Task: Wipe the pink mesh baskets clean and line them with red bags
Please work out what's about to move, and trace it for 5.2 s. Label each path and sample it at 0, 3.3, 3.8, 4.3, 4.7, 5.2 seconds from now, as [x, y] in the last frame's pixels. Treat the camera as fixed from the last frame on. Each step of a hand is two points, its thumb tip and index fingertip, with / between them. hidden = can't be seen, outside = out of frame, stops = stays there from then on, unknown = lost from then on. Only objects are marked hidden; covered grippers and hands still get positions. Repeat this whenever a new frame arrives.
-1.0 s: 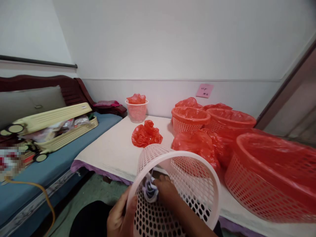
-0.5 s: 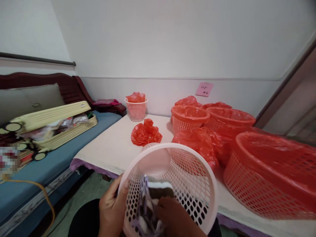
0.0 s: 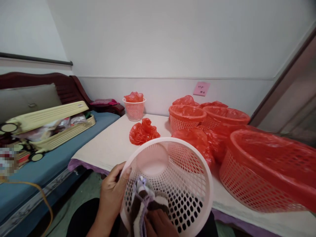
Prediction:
pale pink mesh basket: [165, 184] [173, 190] [168, 188] [165, 186] [162, 176] [165, 193]
brown, white and purple striped cloth: hidden [148, 182] [150, 209] [146, 213] [136, 190] [156, 188]
left hand: [132, 169]/[132, 164] [129, 191]/[134, 184] [130, 168]/[133, 162] [133, 156]/[134, 155] [125, 177]/[127, 170] [132, 170]/[136, 161]

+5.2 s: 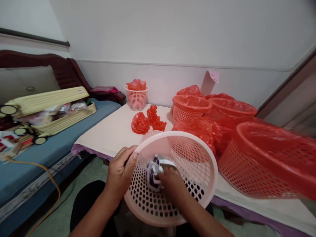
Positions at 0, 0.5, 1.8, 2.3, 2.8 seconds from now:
pale pink mesh basket: [169, 176] [168, 172] [167, 177] [167, 166] [174, 176]
brown, white and purple striped cloth: [157, 173] [153, 192] [150, 178] [149, 188] [152, 182]
left hand: [136, 154]/[141, 146] [138, 142]/[142, 137] [136, 150]/[140, 142] [140, 139]/[142, 135] [137, 158]/[140, 151]
right hand: [167, 182]/[160, 180] [156, 227]/[154, 204] [156, 198]/[148, 192] [153, 216]/[146, 203] [160, 197]/[154, 192]

